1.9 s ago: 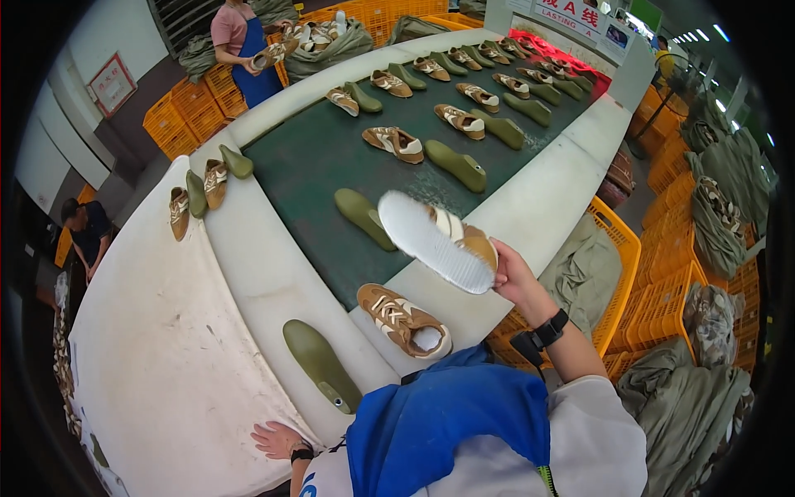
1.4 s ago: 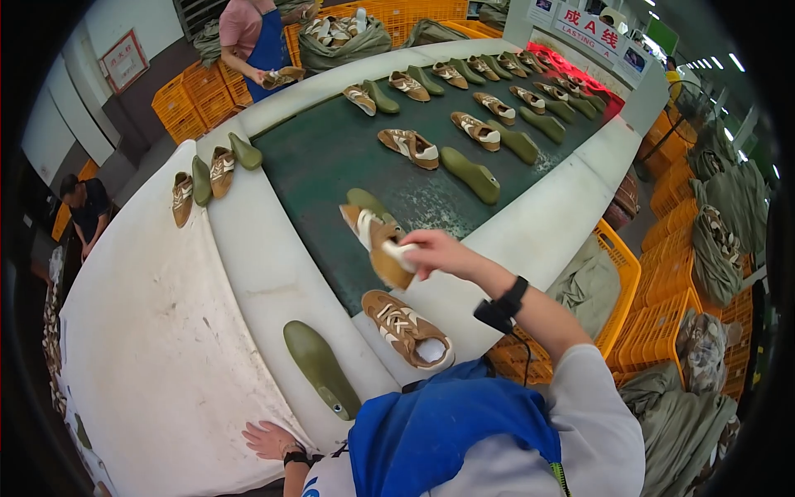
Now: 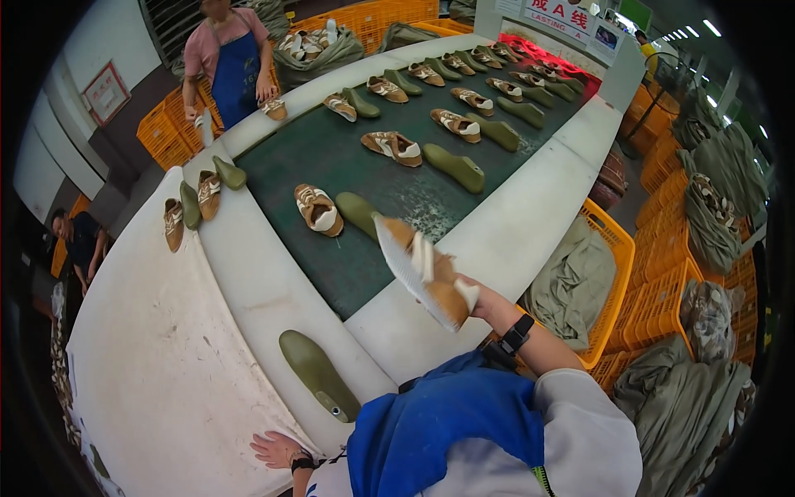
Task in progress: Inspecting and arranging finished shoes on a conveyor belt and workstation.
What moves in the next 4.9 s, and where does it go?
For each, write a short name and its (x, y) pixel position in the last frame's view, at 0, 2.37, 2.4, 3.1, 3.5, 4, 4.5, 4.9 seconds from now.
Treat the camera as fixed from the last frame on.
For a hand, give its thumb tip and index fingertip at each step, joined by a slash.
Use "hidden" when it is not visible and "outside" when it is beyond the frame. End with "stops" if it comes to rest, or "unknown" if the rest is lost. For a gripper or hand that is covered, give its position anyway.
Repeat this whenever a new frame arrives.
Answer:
brown and white sneaker: (422, 271) (398, 300) stops
green shoe last: (318, 374) (316, 285) (316, 285) (312, 281) (310, 281) (308, 282) (305, 286) (305, 293)
right hand: (438, 277)/(424, 276) (322, 308)/(319, 308) (322, 307)/(319, 308) (340, 311)/(336, 312) (340, 311)/(335, 312) (340, 311)/(335, 312) (337, 312)/(334, 314) (366, 329)/(354, 323)

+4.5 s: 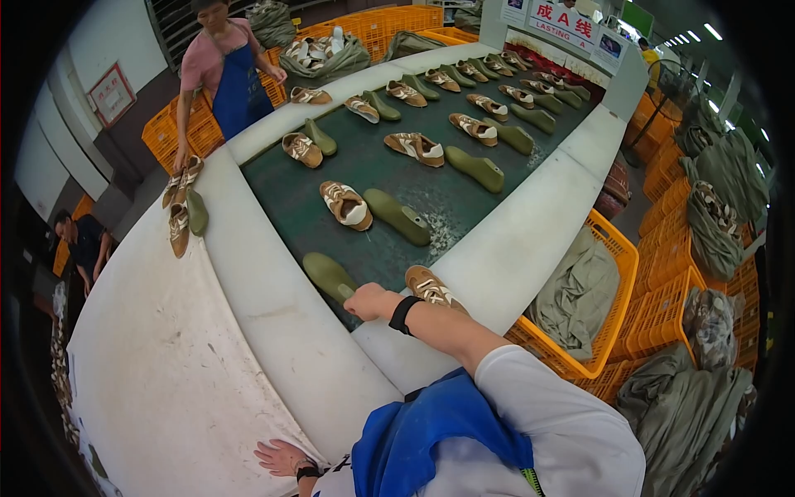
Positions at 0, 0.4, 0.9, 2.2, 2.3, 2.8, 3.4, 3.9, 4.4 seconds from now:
brown and white sneaker: (434, 292) (434, 292) (433, 311) (423, 318) (423, 318) (421, 319) (409, 321) (299, 274) (285, 255)
right hand: (363, 312)/(360, 313) (397, 327)/(384, 322) (449, 362)/(452, 351) (443, 371)/(453, 355) (443, 371)/(453, 355) (441, 371)/(448, 355) (433, 351)/(431, 336) (319, 281)/(315, 268) (347, 270)/(331, 259)

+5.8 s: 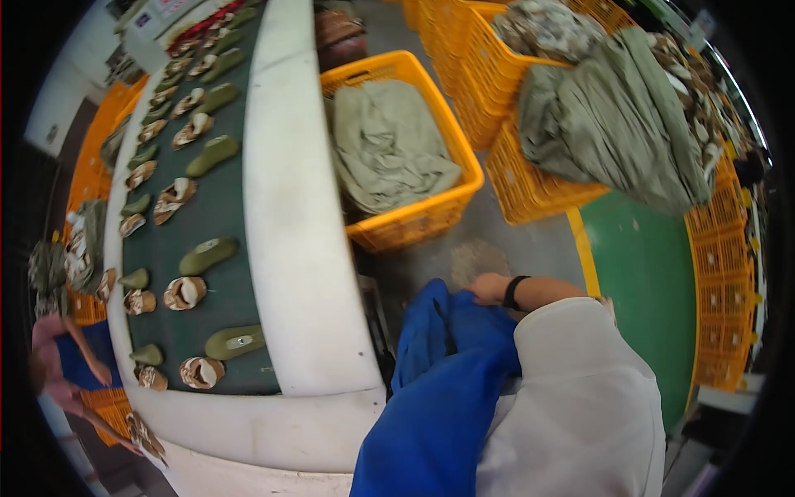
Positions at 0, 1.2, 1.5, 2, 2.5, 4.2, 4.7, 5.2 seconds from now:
wicker stool with floral cushion: hidden (552, 336) (543, 336) (527, 307) (483, 267) (460, 266) hidden hidden
left hand: (350, 475)/(343, 480) (321, 487)/(318, 488) (326, 492)/(324, 493) (345, 496)/outside (352, 486)/(348, 494) outside outside outside
right hand: (474, 301)/(465, 291) (505, 382)/(507, 378) (520, 337)/(524, 335) (510, 331)/(512, 326) (460, 310)/(461, 309) (420, 293)/(416, 290) (301, 225)/(287, 215) (299, 232)/(286, 224)

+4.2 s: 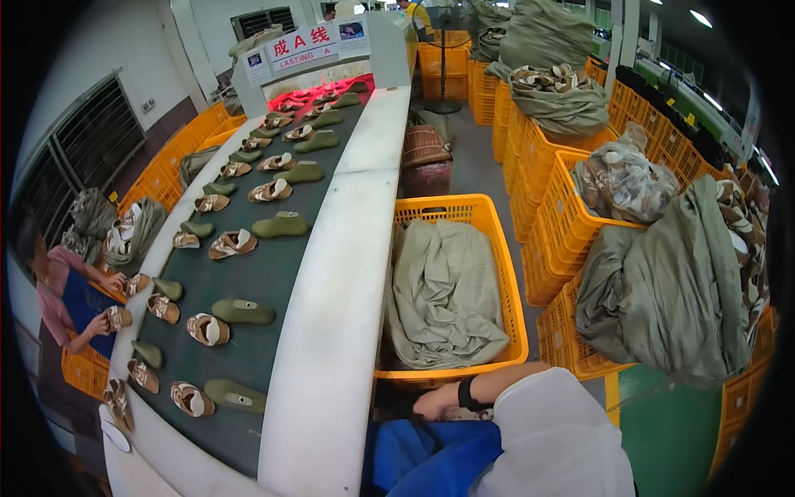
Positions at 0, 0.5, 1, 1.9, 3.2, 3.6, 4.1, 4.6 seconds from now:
right hand: (424, 425)/(421, 420) (338, 328)/(328, 314) (333, 334)/(324, 322) (326, 339)/(320, 328) (324, 343)/(317, 330) (324, 345)/(317, 332) (323, 347)/(315, 333) (337, 334)/(327, 325)

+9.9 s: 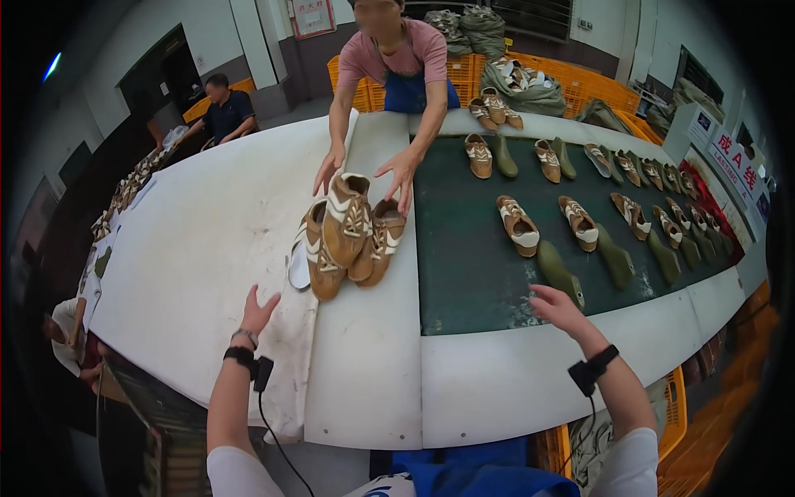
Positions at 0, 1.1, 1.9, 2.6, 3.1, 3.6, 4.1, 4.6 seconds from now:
brown and white sneaker: (322, 257) (423, 315) (408, 330) (526, 319) (550, 327) (603, 330) (596, 357) (599, 357)
brown and white sneaker: (347, 217) (425, 362) (443, 373) (505, 376) (528, 376) (534, 377) (535, 376) (425, 315)
brown and white sneaker: (298, 263) (456, 308) (484, 332) (547, 399) (564, 402) (564, 402) (564, 402) (539, 378)
brown and white sneaker: (384, 241) (436, 402) (424, 422) (462, 384) (498, 392) stops
left hand: (277, 297)/(254, 286) (401, 349)/(417, 316) (354, 392)/(353, 389) (472, 356)/(448, 331) (495, 444)/(507, 403) (503, 430)/(513, 406) (511, 427)/(520, 402) (408, 361)/(404, 341)
right hand: (532, 304)/(530, 291) (395, 417)/(408, 413) (486, 308)/(477, 297) (538, 358)/(539, 358) (557, 358)/(558, 348) (639, 358)/(625, 357) (582, 395)/(592, 384) (546, 404)/(559, 383)

